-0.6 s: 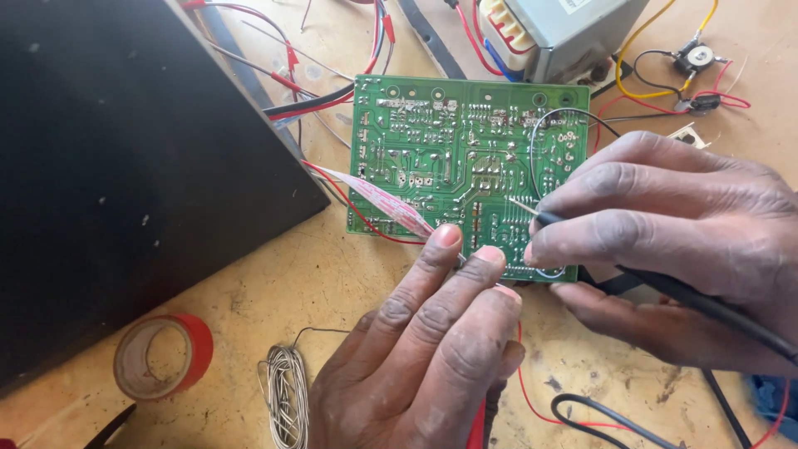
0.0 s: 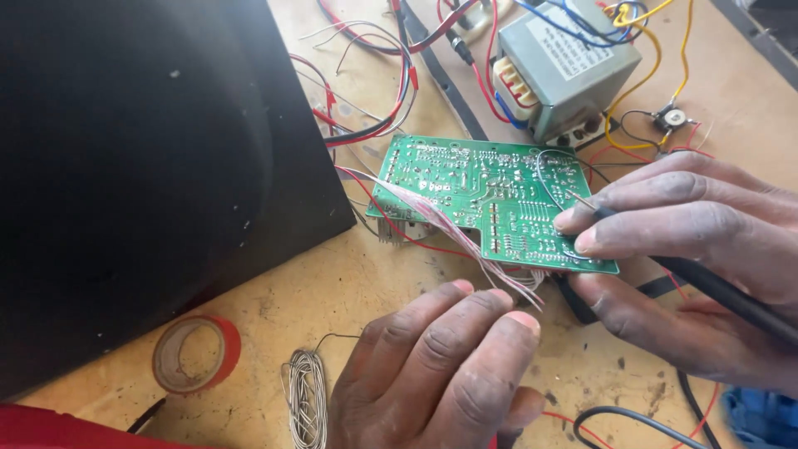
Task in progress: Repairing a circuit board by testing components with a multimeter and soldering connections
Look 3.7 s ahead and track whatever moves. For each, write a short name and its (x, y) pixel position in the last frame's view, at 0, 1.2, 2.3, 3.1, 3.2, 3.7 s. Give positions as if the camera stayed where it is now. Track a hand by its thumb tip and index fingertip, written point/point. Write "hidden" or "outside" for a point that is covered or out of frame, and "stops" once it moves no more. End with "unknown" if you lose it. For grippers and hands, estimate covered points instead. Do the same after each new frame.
black multimeter probe: (692, 273) (684, 282) (660, 294) (652, 292) stops
red multimeter probe: (494, 442) (490, 401) (454, 364) stops
left hand: (536, 395)/(527, 320) (509, 327)/(507, 285) (500, 297)/(504, 299) (500, 294)/(506, 307) stops
right hand: (581, 290)/(586, 239) (569, 305)/(580, 252) (555, 306)/(559, 269) (554, 304)/(560, 274) stops

